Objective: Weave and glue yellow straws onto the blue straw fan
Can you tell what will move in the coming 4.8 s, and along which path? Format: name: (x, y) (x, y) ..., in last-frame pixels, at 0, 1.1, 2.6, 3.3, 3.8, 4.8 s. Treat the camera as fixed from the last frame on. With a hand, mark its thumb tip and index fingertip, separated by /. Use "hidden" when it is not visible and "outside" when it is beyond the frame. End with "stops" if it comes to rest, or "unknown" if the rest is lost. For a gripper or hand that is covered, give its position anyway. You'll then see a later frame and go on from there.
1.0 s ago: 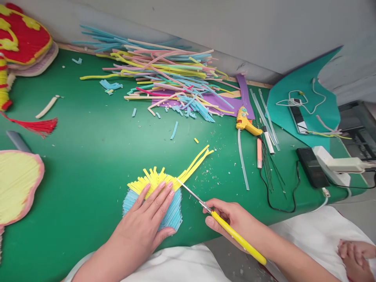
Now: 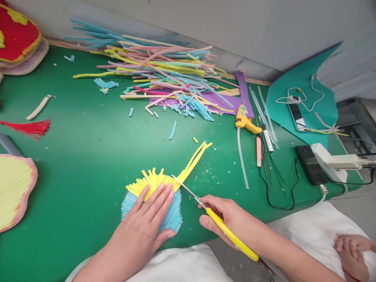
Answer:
blue and yellow straw fan: (154, 200) (154, 200) (154, 200) (157, 208) (161, 209) (151, 221)
scissors with yellow and red handles: (209, 211) (207, 212) (227, 215) (227, 217) (222, 216) (217, 225)
left hand: (176, 230)/(176, 195) (177, 228)/(176, 194) (121, 214)/(128, 203) (129, 209)/(121, 208) (134, 204)/(128, 204) (135, 212)/(147, 193)
right hand: (198, 218)/(202, 217) (193, 211)/(208, 218) (214, 216)/(218, 217) (214, 220)/(216, 212) (209, 219)/(210, 210) (203, 234)/(199, 215)

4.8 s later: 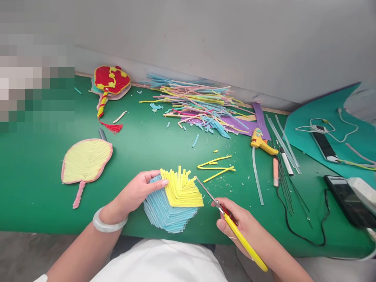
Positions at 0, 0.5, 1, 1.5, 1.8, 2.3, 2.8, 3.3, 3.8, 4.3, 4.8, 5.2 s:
blue and yellow straw fan: (173, 201) (171, 207) (171, 208) (171, 208) (171, 208) (172, 208) (170, 209) (170, 211) (169, 214) (168, 216) stops
scissors with yellow and red handles: (226, 217) (220, 217) (219, 218) (218, 219) (218, 219) (217, 220) (218, 222) (218, 221) (215, 221) (214, 223) (215, 221) (213, 219)
left hand: (169, 181)/(174, 177) (171, 187)/(176, 185) (171, 190)/(177, 186) (171, 189)/(177, 186) (172, 189)/(177, 187) (171, 189)/(176, 186) (171, 192)/(174, 188) (172, 193)/(173, 195) (173, 197)/(172, 200) (174, 198)/(170, 202) (173, 201)/(169, 204) unknown
right hand: (213, 217)/(211, 209) (207, 221)/(206, 216) (205, 222)/(209, 221) (204, 221)/(209, 221) (203, 221)/(210, 222) (201, 220)/(213, 222) (201, 223)/(215, 226) (206, 225)/(208, 221) (203, 226)/(209, 224) (199, 228)/(210, 227) (203, 228)/(206, 218) (203, 226)/(205, 214)

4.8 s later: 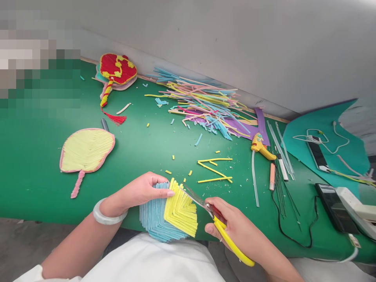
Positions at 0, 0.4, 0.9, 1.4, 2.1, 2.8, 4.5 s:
blue and yellow straw fan: (167, 211) (167, 214) (167, 217) (167, 217) (168, 217) (167, 216) (167, 221)
scissors with yellow and red handles: (214, 219) (213, 216) (211, 217) (209, 219) (208, 218) (208, 218) (209, 211)
right hand: (203, 225)/(205, 216) (202, 223)/(205, 212) (199, 225)/(201, 210) (196, 224)/(200, 213) (195, 221)/(200, 216) (192, 218)/(202, 218) (194, 214)/(204, 208)

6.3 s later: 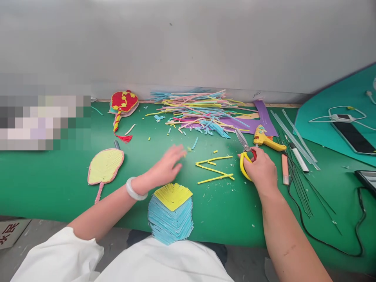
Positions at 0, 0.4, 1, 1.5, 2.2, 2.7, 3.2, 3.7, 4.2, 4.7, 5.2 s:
blue and yellow straw fan: (170, 213) (170, 213) (173, 211) (174, 190) (170, 185) stops
short yellow straw offcut: (214, 159) (214, 159) (214, 159) (214, 159) (223, 143) (222, 131) (192, 148) (192, 137) (173, 146) (180, 159) (169, 181)
short yellow straw offcut: (214, 171) (214, 171) (214, 171) (214, 171) (212, 152) (211, 138) (177, 138) stops
left hand: (183, 166)/(189, 159) (170, 157)/(172, 149) (172, 239)/(184, 212) (173, 205)/(183, 186) (138, 169)/(139, 156) (145, 170)/(147, 162) (173, 144)/(174, 147) (154, 128)/(150, 116) (155, 150)/(158, 153) (160, 162)/(163, 165) (153, 178)/(155, 181)
right hand: (241, 155)/(250, 150) (243, 156)/(252, 149) (242, 157)/(251, 148) (242, 157)/(247, 149) (232, 149)/(232, 148) (234, 141)/(235, 139) (210, 151)/(208, 149) (208, 143)/(209, 142) (216, 144)/(214, 141) (192, 156)/(190, 150) (184, 178)/(183, 183)

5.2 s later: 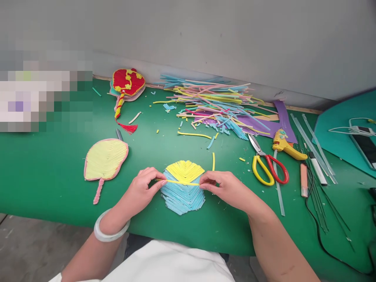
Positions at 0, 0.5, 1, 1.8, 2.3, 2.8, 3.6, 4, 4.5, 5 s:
short yellow straw offcut: (183, 183) (183, 186) (184, 184) (189, 166) (197, 134) (178, 134) (145, 121) (144, 119) (143, 120) (143, 123)
short yellow straw offcut: (194, 134) (194, 134) (194, 134) (194, 134) (201, 134) (179, 135) (145, 121) (144, 119) (144, 121) (144, 125)
short yellow straw offcut: (214, 161) (214, 161) (214, 161) (213, 172) (224, 148) (184, 133) (146, 123) (144, 122) (143, 124) (142, 128)
long yellow straw: hidden hidden hidden hidden hidden hidden hidden hidden (225, 87) (215, 130)
left hand: (165, 179)/(166, 182) (164, 180)/(165, 183) (163, 176)/(166, 171) (161, 167)/(160, 162) (186, 132)/(184, 126) (165, 137)/(162, 129) (142, 126)/(138, 122) (136, 122)/(136, 118) (138, 124)/(139, 122) (142, 136)/(143, 136)
right hand: (202, 183)/(200, 188) (206, 184)/(198, 189) (206, 177)/(202, 173) (216, 169)/(219, 171) (229, 158)/(229, 159) (195, 122)/(193, 124) (214, 93)/(217, 91) (219, 97)/(218, 95) (246, 69)/(247, 77) unknown

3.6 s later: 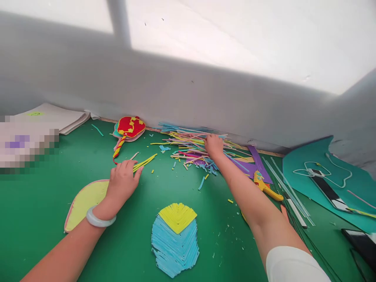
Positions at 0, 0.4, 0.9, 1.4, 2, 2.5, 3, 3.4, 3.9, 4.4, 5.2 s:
long yellow straw: hidden hidden (211, 138) (205, 173) (193, 247) (195, 263) (199, 269) (194, 256) (192, 246) stops
left hand: (140, 168)/(137, 164) (137, 166)/(136, 161) (138, 168)/(139, 164) (144, 184)/(144, 183) (162, 260)/(168, 237) (170, 263)/(172, 236) (172, 264)/(173, 239) (169, 261)/(170, 236) (169, 261)/(170, 237) (175, 261)/(174, 229) (178, 263)/(173, 226)
right hand: (203, 141)/(205, 139) (207, 143)/(205, 141) (223, 129)/(225, 134) unknown

